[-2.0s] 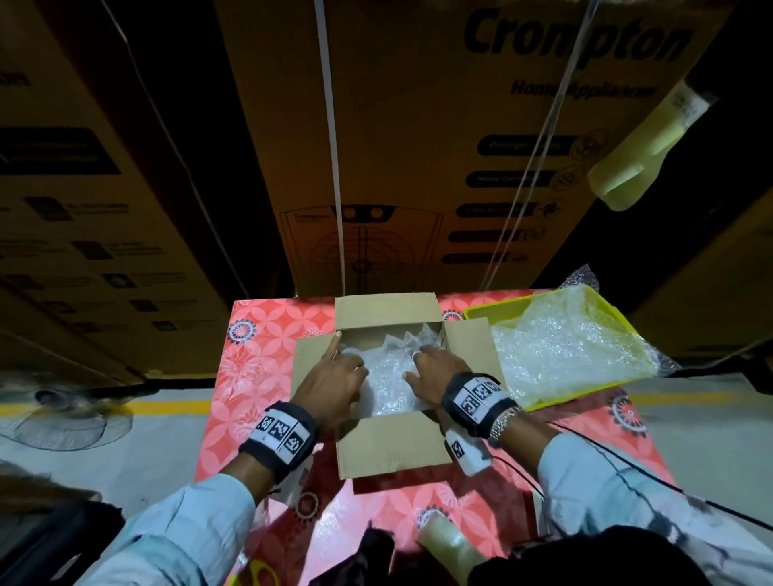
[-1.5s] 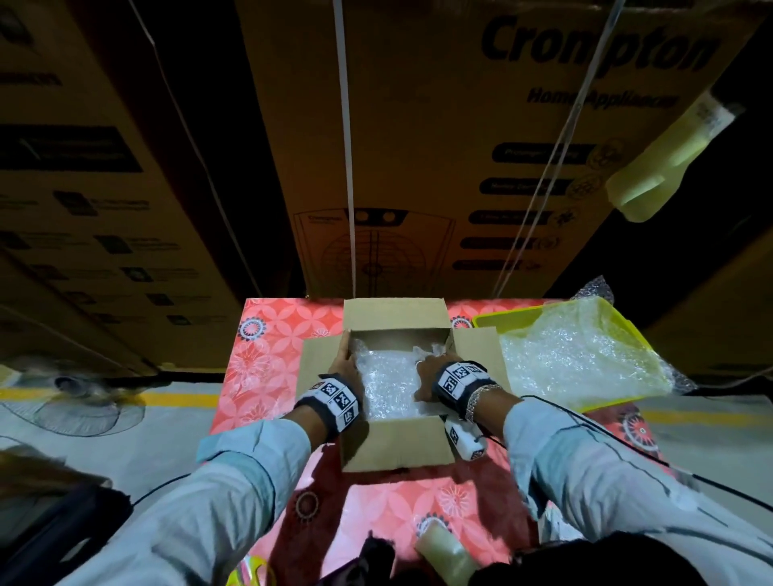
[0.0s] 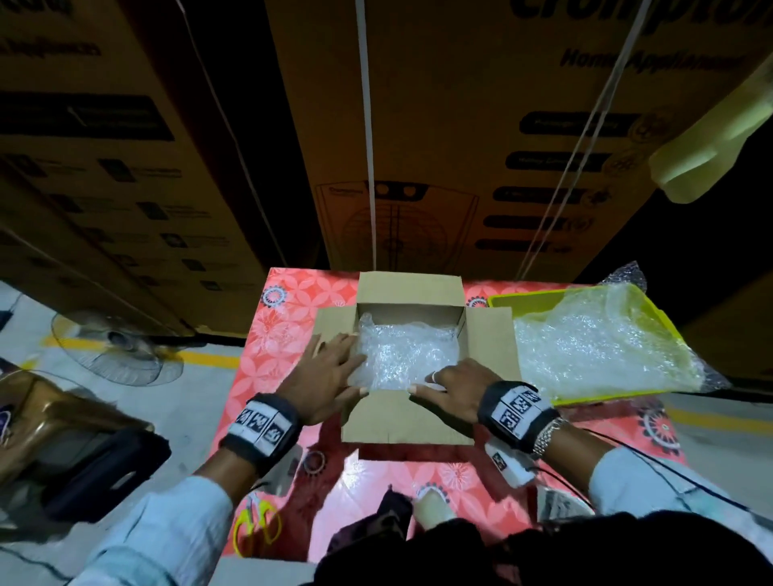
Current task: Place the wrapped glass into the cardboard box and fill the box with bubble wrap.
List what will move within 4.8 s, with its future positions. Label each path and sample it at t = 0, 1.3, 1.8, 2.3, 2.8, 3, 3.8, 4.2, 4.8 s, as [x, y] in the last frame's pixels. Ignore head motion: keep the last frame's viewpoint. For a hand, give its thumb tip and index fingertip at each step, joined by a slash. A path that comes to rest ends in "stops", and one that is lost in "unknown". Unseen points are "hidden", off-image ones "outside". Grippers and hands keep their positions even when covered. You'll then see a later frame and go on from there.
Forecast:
bubble-wrapped glass: hidden [264, 432] [264, 432] [264, 432] [264, 432] [264, 432] [271, 434] [314, 422] [413, 342]
bubble wrap liner sheet: [407, 354] [399, 345] [391, 357] stops
left hand: [366, 389]/[364, 356] [352, 408]/[335, 356] [354, 407]/[337, 355] [345, 411]/[327, 356] [253, 526]/[214, 476] [241, 551]/[206, 500] [218, 491]/[206, 437] [243, 429]/[236, 376] [385, 400]/[347, 333]
right hand: [410, 386]/[430, 385] [360, 367]/[359, 351] [412, 372]/[423, 370] [403, 391]/[411, 376] [314, 464]/[298, 440] [272, 479]/[264, 448] [246, 461]/[267, 418] [276, 443]/[305, 398] [396, 343]/[417, 324]

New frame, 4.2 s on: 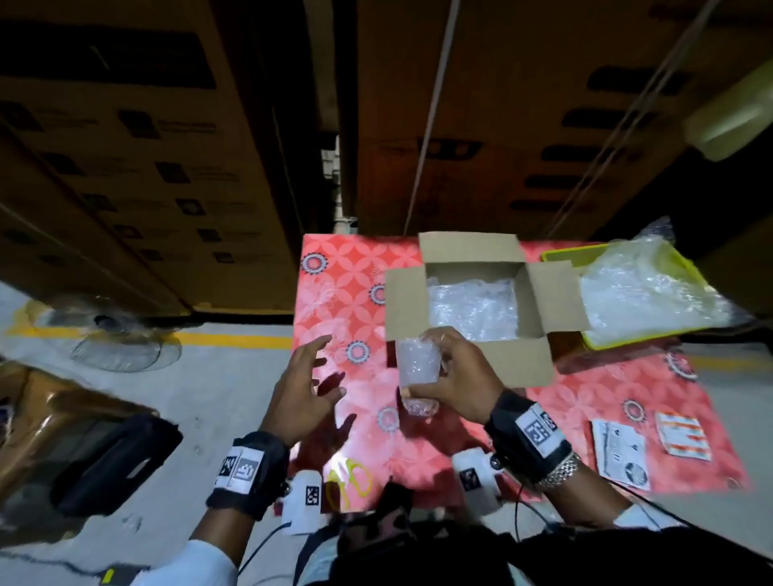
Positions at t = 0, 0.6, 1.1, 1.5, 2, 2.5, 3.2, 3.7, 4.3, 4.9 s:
bubble-wrapped glass: [418, 375] [480, 297] [468, 313] [465, 312] [476, 314] [476, 314] [476, 314] [476, 314] [476, 314] hidden
large bubble wrap piece: hidden hidden hidden hidden hidden hidden [603, 298] [649, 291] [645, 315] [578, 339]
left hand: [344, 387]/[331, 336] [478, 350]/[429, 290] [482, 350]/[424, 297] [483, 350]/[429, 295] [471, 348]/[438, 289] [563, 356]/[559, 305] [617, 340]/[604, 301] [656, 290]/[624, 267] [641, 300]/[615, 279] [589, 323]/[555, 314]
right hand: [402, 394]/[418, 351] [473, 298]/[487, 280] [461, 321]/[469, 294] [454, 329]/[465, 290] [509, 312]/[510, 301] [611, 341]/[614, 336] [592, 319]/[598, 312] [659, 299]/[648, 289] [660, 311]/[672, 301] [589, 318]/[598, 306]

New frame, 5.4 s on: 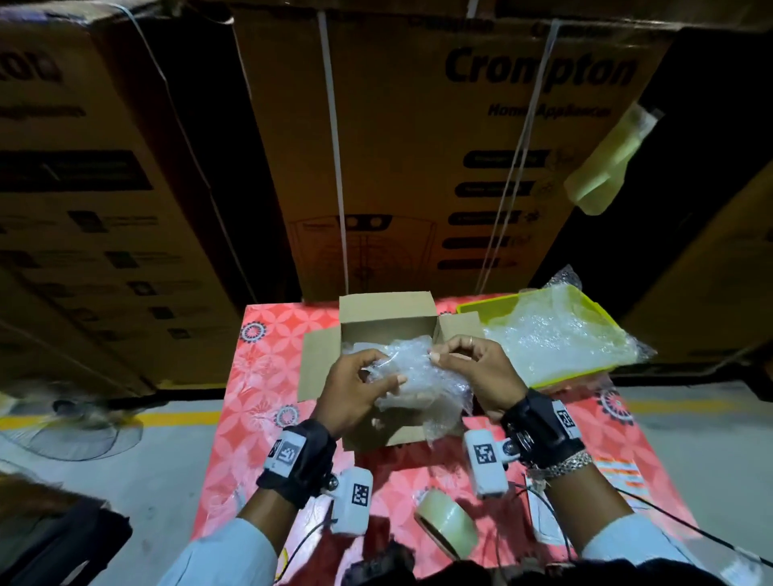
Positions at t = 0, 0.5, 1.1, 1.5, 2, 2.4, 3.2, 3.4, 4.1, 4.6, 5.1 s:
large bubble wrap piece: [418, 384] [415, 388] [454, 371] [454, 368] [450, 372] [443, 365] [454, 368] [460, 372] [436, 376] [411, 390] [397, 385]
left hand: [402, 376]/[395, 377] [398, 376]/[395, 341] [430, 348]/[429, 335] [436, 358]/[428, 348] [431, 341]/[429, 320] [434, 351]/[423, 330] [432, 348]/[420, 368] [439, 355]/[416, 339] [426, 363]/[416, 362] [387, 364]/[394, 377] [382, 382]/[371, 388]
right hand: [433, 362]/[440, 357] [441, 358]/[453, 353] [461, 345]/[459, 328] [469, 332]/[480, 349] [467, 335]/[465, 332] [462, 342]/[460, 335] [472, 331]/[478, 323] [480, 331]/[477, 342] [459, 351]/[463, 363] [437, 376]/[437, 381] [419, 381]/[436, 384]

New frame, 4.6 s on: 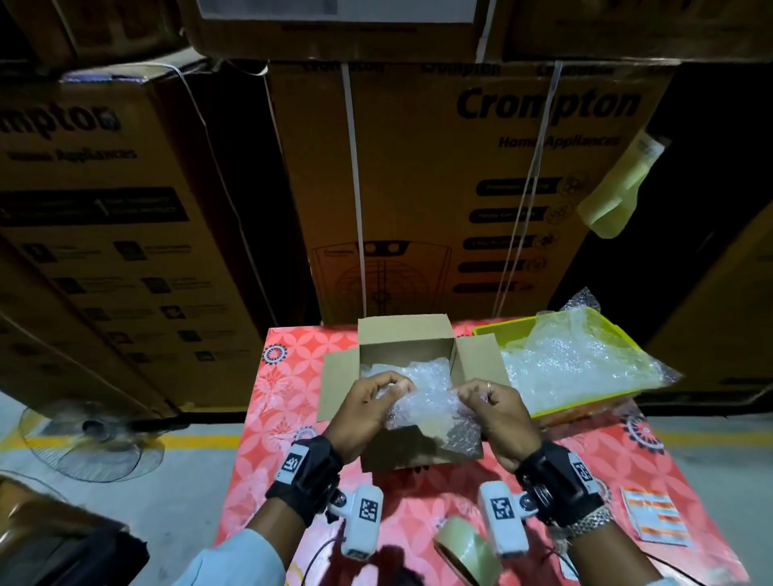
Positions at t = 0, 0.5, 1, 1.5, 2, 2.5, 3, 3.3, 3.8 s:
large bubble wrap piece: [429, 408] [415, 404] [414, 367] stops
left hand: [404, 383]/[411, 395] [399, 401]/[389, 407] [398, 378]/[394, 367] [380, 356]/[384, 355] [396, 404]/[397, 359] [393, 411]/[388, 364] [415, 395]/[407, 373] [442, 398]/[438, 392] [488, 387]/[485, 373]
right hand: [454, 395]/[454, 400] [437, 401]/[453, 404] [438, 376]/[435, 362] [436, 358]/[429, 362] [435, 369]/[426, 355] [424, 394]/[427, 367] [462, 395]/[458, 389] [536, 415]/[532, 410] [537, 370]/[535, 364]

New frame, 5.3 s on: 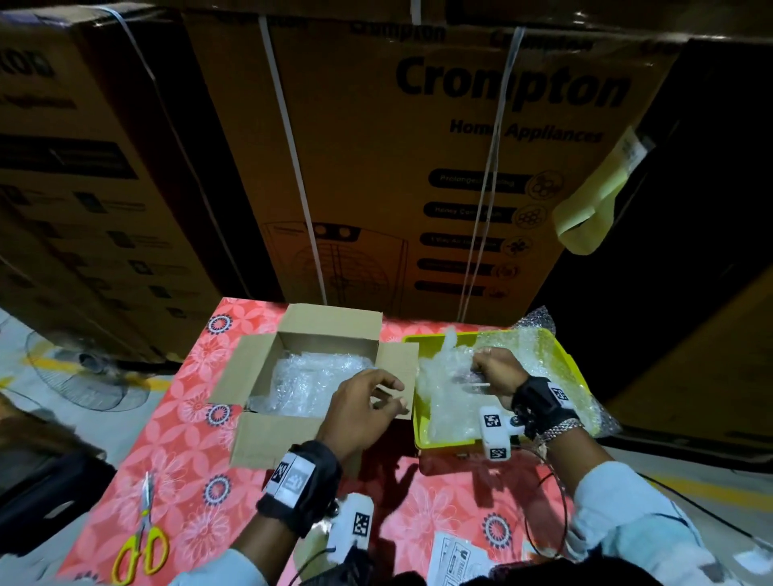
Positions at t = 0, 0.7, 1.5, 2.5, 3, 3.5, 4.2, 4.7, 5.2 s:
small bubble wrap piece: [452, 377] [483, 394] [450, 416] [290, 434] [279, 426] [316, 419] [324, 425] [326, 422] [323, 406]
left hand: [402, 400]/[401, 391] [459, 375]/[455, 362] [433, 415]/[426, 398] [290, 407]/[283, 391] [279, 422]/[279, 398] [319, 399]/[314, 392] [326, 423]/[324, 397] [321, 406]/[321, 389] [314, 411]/[315, 392]
right hand: [473, 369]/[480, 366] [519, 376]/[508, 367] [459, 382]/[468, 373] [314, 395]/[319, 387] [298, 413]/[306, 390] [347, 394]/[346, 395] [344, 418]/[351, 400] [353, 404]/[366, 407] [338, 414]/[344, 402]

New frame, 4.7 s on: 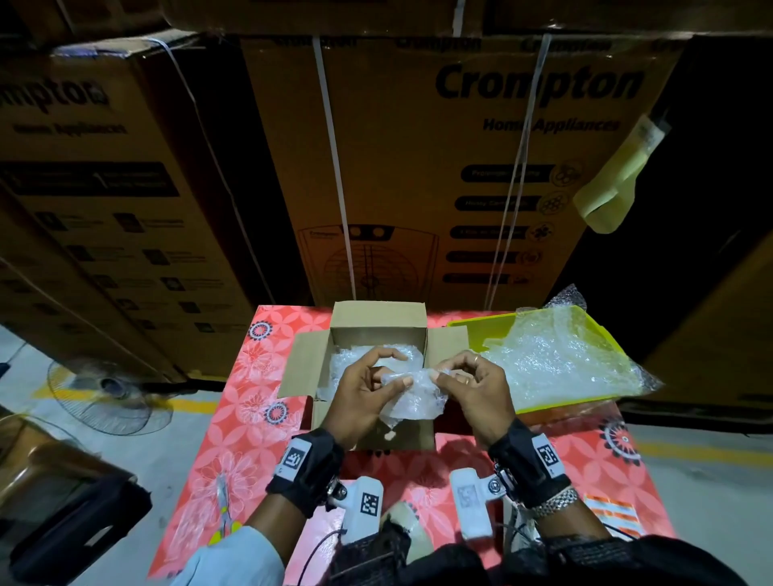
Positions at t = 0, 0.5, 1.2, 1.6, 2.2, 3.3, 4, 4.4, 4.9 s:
small bubble wrap piece: [414, 394] [407, 380] [383, 403] [375, 386] [362, 394] hidden hidden hidden hidden
rounded bubble wrap piece: hidden hidden hidden hidden hidden [507, 369] [513, 349] [502, 386] [421, 390]
left hand: [411, 378]/[406, 364] [400, 386]/[399, 369] [377, 410]/[375, 390] [357, 392]/[361, 382] [336, 389]/[343, 362] [382, 404]/[380, 372] [481, 377]/[466, 347] [495, 373]/[477, 337] [404, 365]/[401, 354]
right hand: [434, 376]/[447, 378] [422, 387]/[425, 375] [403, 402]/[402, 396] [393, 384]/[387, 380] [384, 385]/[383, 399] [517, 395]/[517, 384] [538, 346]/[540, 339] [513, 363]/[513, 345] [432, 361]/[433, 353]

